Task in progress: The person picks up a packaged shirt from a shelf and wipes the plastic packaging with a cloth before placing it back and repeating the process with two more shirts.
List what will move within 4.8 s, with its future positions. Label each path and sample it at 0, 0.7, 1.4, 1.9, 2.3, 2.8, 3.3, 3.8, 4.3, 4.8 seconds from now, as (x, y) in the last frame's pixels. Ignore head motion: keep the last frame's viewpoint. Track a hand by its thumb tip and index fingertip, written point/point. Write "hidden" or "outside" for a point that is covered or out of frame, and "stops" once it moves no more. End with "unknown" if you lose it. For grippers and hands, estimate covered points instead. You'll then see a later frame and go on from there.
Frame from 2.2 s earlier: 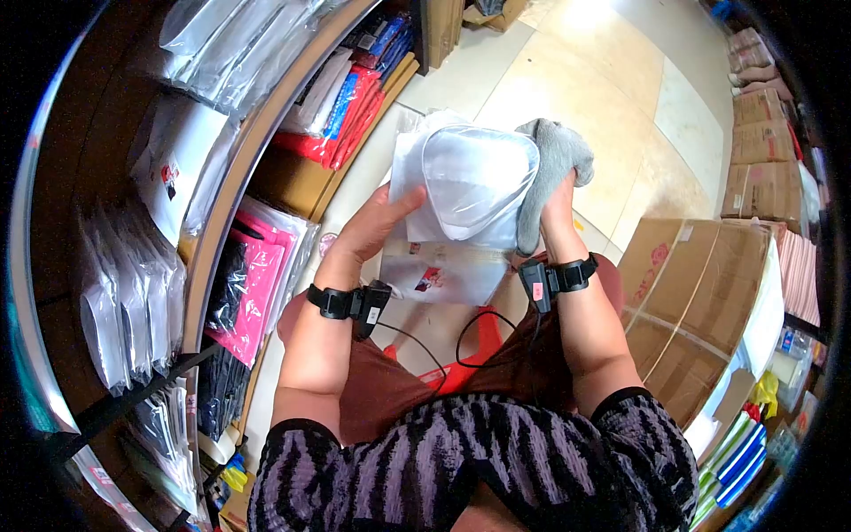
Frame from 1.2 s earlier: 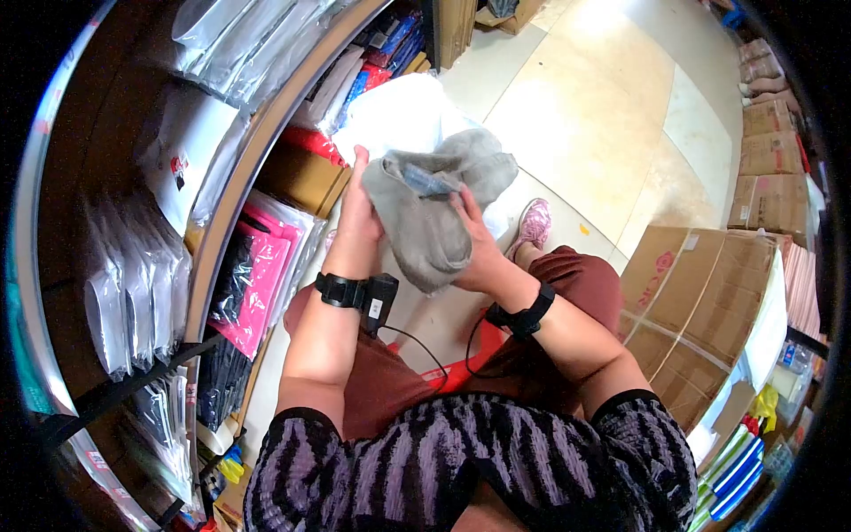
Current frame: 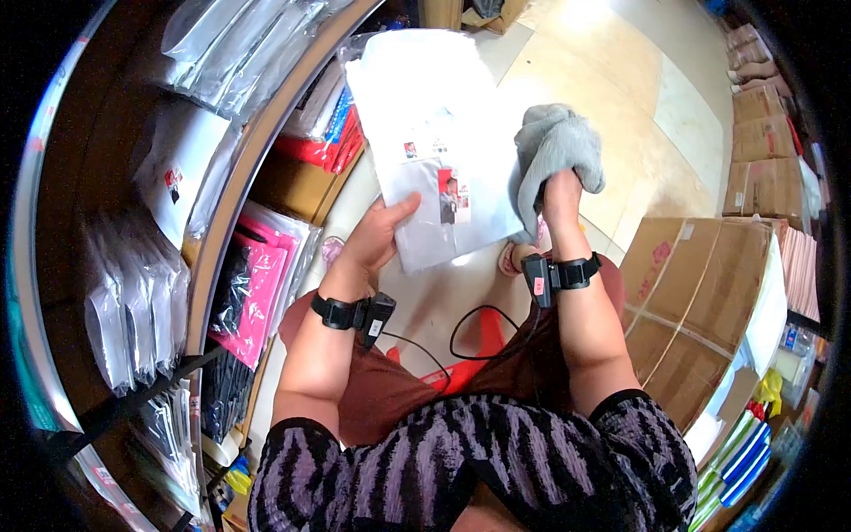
grey cloth: (556, 149) (535, 160) (549, 161) (426, 202) (516, 152) (521, 176) (567, 168) (560, 165) (538, 172) (532, 179)
white shirt in clear plastic: (436, 149) (421, 133) (488, 177) (469, 136) (438, 184) (382, 172) (476, 96) (439, 184) stops
left hand: (419, 195)/(428, 181) (406, 173)/(435, 163) (477, 254)/(452, 166) (422, 195)/(429, 165) (378, 172)/(421, 162) (276, 176)/(318, 154) (453, 145)/(463, 116) (411, 216)/(433, 207) (303, 166)/(293, 139) (181, 195)/(170, 179)
right hand: (556, 146)/(549, 131) (521, 156)/(515, 149) (535, 146)/(522, 136) (429, 228)/(442, 170) (496, 165)/(492, 161) (523, 154)/(506, 153) (596, 141)/(570, 132) (592, 141)/(563, 126) (572, 144)/(543, 128) (563, 142)/(533, 134)

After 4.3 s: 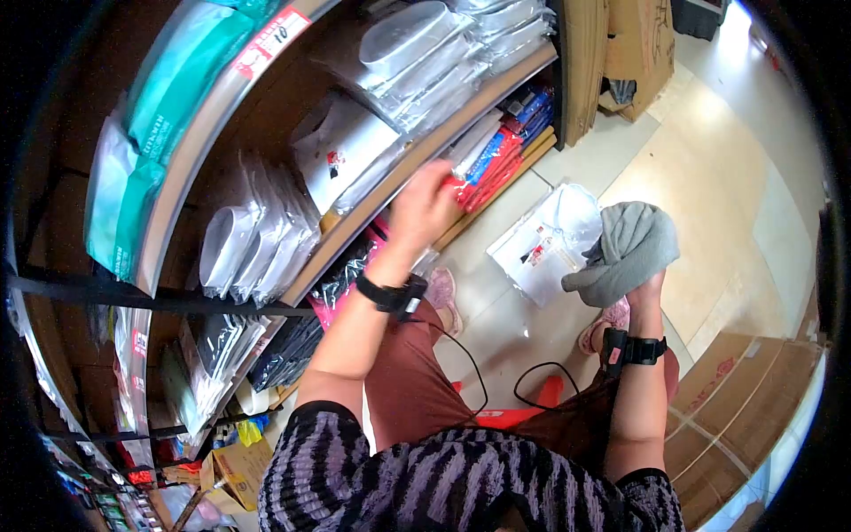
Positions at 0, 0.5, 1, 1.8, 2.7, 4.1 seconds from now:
grey cloth: (628, 250) (620, 253) (593, 259) (563, 251) (593, 233) (641, 222)
packaged white shirt with black collar label: (340, 149) (339, 141) (364, 175) (471, 238) (513, 186) (576, 267)
left hand: (453, 189)/(451, 167) (345, 173)/(339, 158) (352, 243)/(353, 220) (426, 318)/(417, 292) (490, 198)/(517, 201) (561, 294)/(569, 266)
right hand: (658, 231)/(639, 214) (649, 227)/(629, 216) (603, 239)/(584, 227) (557, 265)/(550, 231) (583, 247)/(583, 229) (622, 219)/(627, 209)

